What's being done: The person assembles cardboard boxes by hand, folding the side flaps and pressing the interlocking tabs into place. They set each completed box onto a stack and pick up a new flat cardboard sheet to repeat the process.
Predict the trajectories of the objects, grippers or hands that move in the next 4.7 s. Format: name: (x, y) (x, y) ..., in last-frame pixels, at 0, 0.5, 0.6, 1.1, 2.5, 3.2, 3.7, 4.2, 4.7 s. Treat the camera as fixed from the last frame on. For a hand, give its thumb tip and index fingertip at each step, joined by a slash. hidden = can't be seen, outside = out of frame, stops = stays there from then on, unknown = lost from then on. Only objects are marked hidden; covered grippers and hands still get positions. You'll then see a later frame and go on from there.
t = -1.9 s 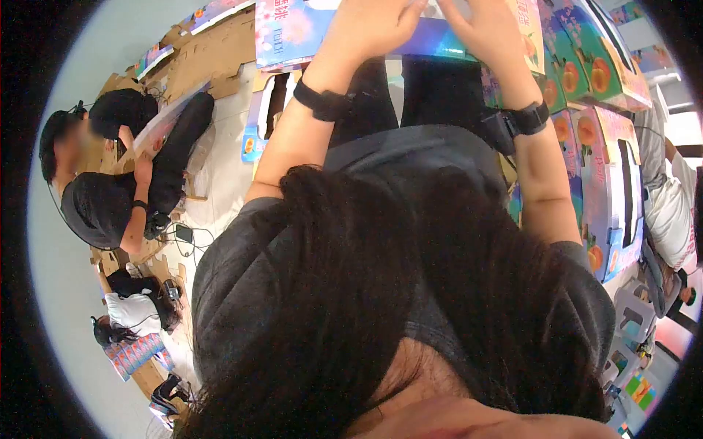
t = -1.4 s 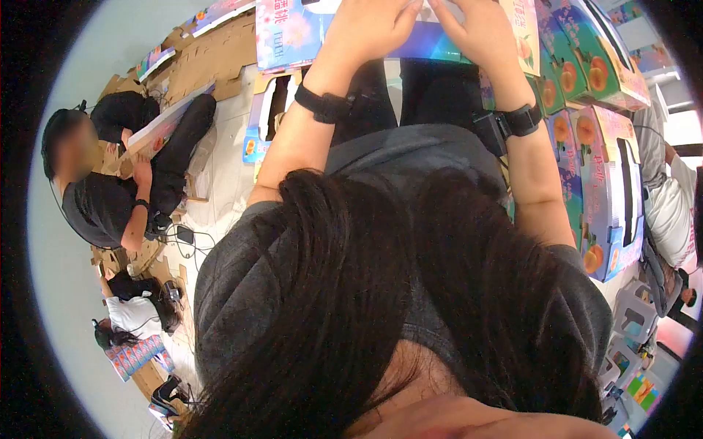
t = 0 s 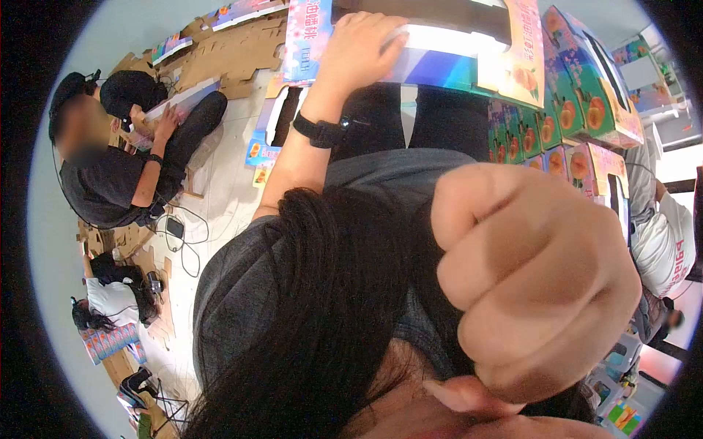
colorful peach-print cardboard box: (417, 22) (418, 23) (419, 24) (419, 24) (417, 18) (421, 23) (426, 44) outside (612, 64)
left hand: (402, 38)/(402, 25) (402, 38)/(404, 22) (403, 38)/(404, 22) (403, 40)/(404, 24) (404, 41)/(405, 24) (396, 62)/(405, 40) (409, 124)/(423, 81) (286, 70)/(272, 53) (271, 77)/(268, 76)
right hand: (471, 359)/(501, 362) (471, 358)/(488, 382) (468, 365)/(482, 386) (467, 374)/(490, 385) (434, 33)/(451, 33) (430, 63)/(452, 53) (446, 134)/(440, 85) (494, 69)/(502, 19) (594, 70)/(616, 65)

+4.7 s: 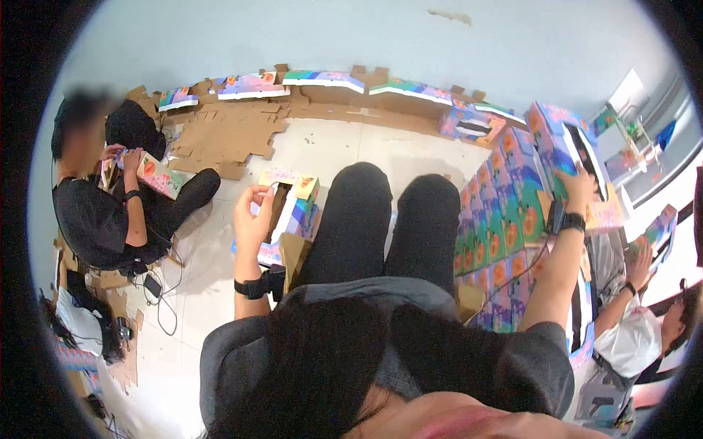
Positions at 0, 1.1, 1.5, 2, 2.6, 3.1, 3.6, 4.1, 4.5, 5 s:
colorful peach-print cardboard box: (576, 159) (565, 175) stops
colorful peach-print cardboard box: (286, 211) (277, 214) (292, 183) (372, 94) (417, 184) (411, 202) (400, 238) (416, 219) (413, 227) (406, 232)
left hand: (269, 192)/(267, 190) (296, 252)/(276, 222) (290, 201)/(279, 187) (324, 185)/(336, 120) (381, 260)/(396, 206) (387, 272)/(390, 232) (395, 337)/(425, 288) (362, 253)/(396, 230) (351, 254)/(389, 208) (339, 260)/(377, 211)
right hand: (556, 174)/(578, 162) (443, 175)/(439, 170) (444, 174)/(440, 170) (459, 210)/(458, 195) (425, 234)/(440, 217) (425, 254)/(435, 235) (482, 254)/(509, 230) (487, 245)/(520, 225) (486, 258)/(517, 235) (475, 269)/(505, 244)

